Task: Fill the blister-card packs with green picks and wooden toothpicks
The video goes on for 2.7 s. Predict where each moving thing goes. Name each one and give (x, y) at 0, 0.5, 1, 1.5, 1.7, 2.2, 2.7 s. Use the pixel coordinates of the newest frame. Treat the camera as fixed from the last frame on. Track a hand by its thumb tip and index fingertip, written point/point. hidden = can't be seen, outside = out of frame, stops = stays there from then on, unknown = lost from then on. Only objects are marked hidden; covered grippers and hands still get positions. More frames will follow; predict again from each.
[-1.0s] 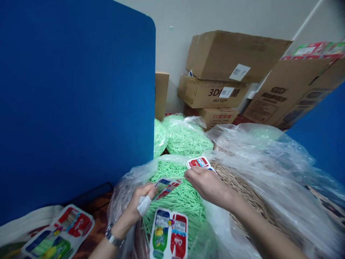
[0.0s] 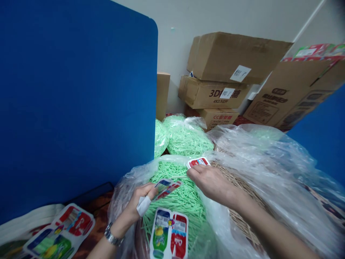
red and green printed blister pack: (167, 189) (167, 189) (169, 190) (164, 194) (155, 194) (121, 189) (121, 186)
left hand: (157, 188)/(150, 201) (159, 188)/(156, 201) (162, 187)/(155, 201) (159, 190)/(160, 188) (153, 198)/(152, 199) (123, 190)/(121, 188) (126, 200)/(115, 189)
right hand: (199, 176)/(195, 180) (194, 176)/(190, 180) (178, 182)/(172, 181) (173, 184)/(169, 181) (168, 191)/(162, 184) (169, 200)/(163, 194) (183, 220)/(186, 214)

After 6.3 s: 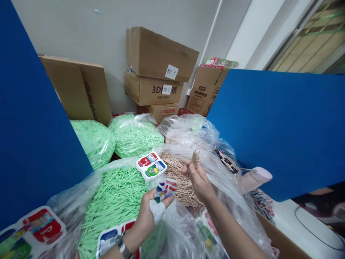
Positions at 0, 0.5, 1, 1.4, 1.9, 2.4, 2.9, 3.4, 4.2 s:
red and green printed blister pack: (164, 190) (184, 184) (184, 182) (182, 182) (175, 180) (150, 195) (105, 174) (118, 182) (121, 183)
bunch of wooden toothpicks: (195, 160) (219, 161) (198, 172) (189, 177) hidden hidden hidden hidden hidden
left hand: (172, 197)/(168, 200) (183, 188)/(185, 191) (184, 186)/(186, 190) (186, 186)/(187, 185) (174, 183)/(170, 180) (148, 193)/(148, 202) (107, 188)/(98, 198) (115, 195)/(105, 206) (119, 196)/(108, 208)
right hand: (191, 166)/(186, 164) (210, 166)/(204, 161) (197, 175)/(191, 168) (196, 177)/(190, 167) (192, 174)/(189, 174) (148, 189)/(153, 186) (137, 179)/(133, 176) (147, 200)/(146, 197) (143, 189)/(142, 193)

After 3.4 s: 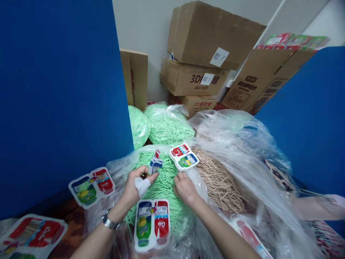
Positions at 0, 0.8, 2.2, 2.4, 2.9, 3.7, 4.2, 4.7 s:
red and green printed blister pack: (156, 163) (158, 165) (154, 164) (152, 163) (159, 171) (163, 176) (162, 174) (163, 172)
bunch of green picks: hidden (180, 170) (173, 174) (180, 172) (183, 171) (168, 171) hidden hidden
left hand: (156, 174)/(148, 181) (158, 176)/(150, 183) (155, 172)/(147, 181) (153, 172)/(145, 181) (159, 181)/(152, 189) (164, 184)/(161, 191) (162, 185)/(164, 187) (161, 185)/(164, 188)
right hand: (176, 186)/(176, 183) (179, 176)/(176, 179) (171, 176)/(170, 178) (177, 171)/(177, 175) (182, 166)/(178, 166) (169, 174)/(166, 164) (162, 173)/(159, 168) (162, 180)/(156, 177)

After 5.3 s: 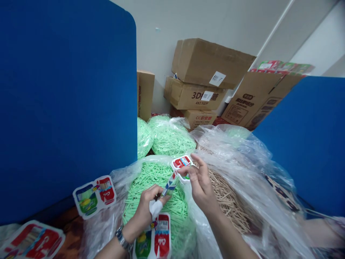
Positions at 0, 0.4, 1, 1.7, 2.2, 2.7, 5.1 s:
red and green printed blister pack: (170, 184) (171, 186) (168, 183) (162, 193) (140, 203) (103, 200) (112, 195)
red and green printed blister pack: (153, 237) (153, 237) (153, 237) (153, 237) (153, 237) (153, 237) (180, 220)
left hand: (168, 195)/(163, 202) (169, 196)/(164, 203) (165, 194)/(162, 201) (159, 194)/(156, 183) (139, 207)/(139, 201) (101, 200)/(92, 197) (191, 231)/(184, 232)
right hand: (189, 171)/(188, 161) (184, 175)/(185, 170) (178, 180)/(174, 170) (171, 185)/(173, 185) (167, 199)/(165, 189) (164, 217)/(164, 214) (222, 189)/(219, 193)

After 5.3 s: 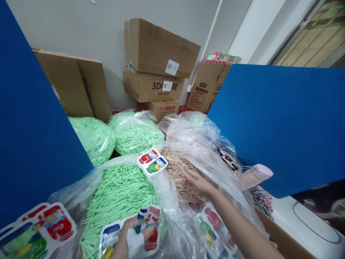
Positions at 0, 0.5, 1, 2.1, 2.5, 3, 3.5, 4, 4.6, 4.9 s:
red and green printed blister pack: (146, 219) (152, 212) (157, 201) (172, 191) (174, 187) (168, 184) (151, 194) (116, 184) (96, 189) (91, 191)
bunch of wooden toothpicks: hidden (187, 172) (194, 164) (184, 175) (179, 183) (174, 178) hidden hidden hidden hidden
left hand: (156, 227)/(151, 229) (159, 217)/(154, 222) (165, 207)/(162, 210) (177, 190)/(174, 196) (178, 188)/(176, 193) (174, 187)/(171, 183) (149, 190)/(143, 194) (119, 190)/(112, 196) (96, 200)/(86, 211) (93, 202)/(83, 213)
right hand: (185, 173)/(181, 177) (185, 171)/(183, 175) (190, 163)/(186, 161) (189, 171)/(180, 162) (183, 167)/(176, 161) (183, 172)/(180, 175) (165, 179)/(164, 170) (125, 184)/(119, 178) (128, 204)/(130, 194) (130, 200)/(130, 198)

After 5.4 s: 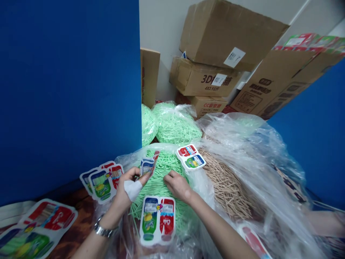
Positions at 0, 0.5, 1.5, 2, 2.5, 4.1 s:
red and green printed blister pack: (149, 165) (152, 166) (155, 167) (155, 168) (158, 166) (160, 166)
left hand: (148, 174)/(140, 180) (151, 174)/(143, 180) (153, 176)/(144, 182) (155, 178)/(146, 184) (157, 175)/(149, 182) (158, 176)/(151, 182)
right hand: (167, 182)/(165, 183) (169, 184)/(167, 187) (181, 186)/(179, 186) (181, 184)/(179, 185) (185, 182)/(185, 183) (184, 174)/(182, 180)

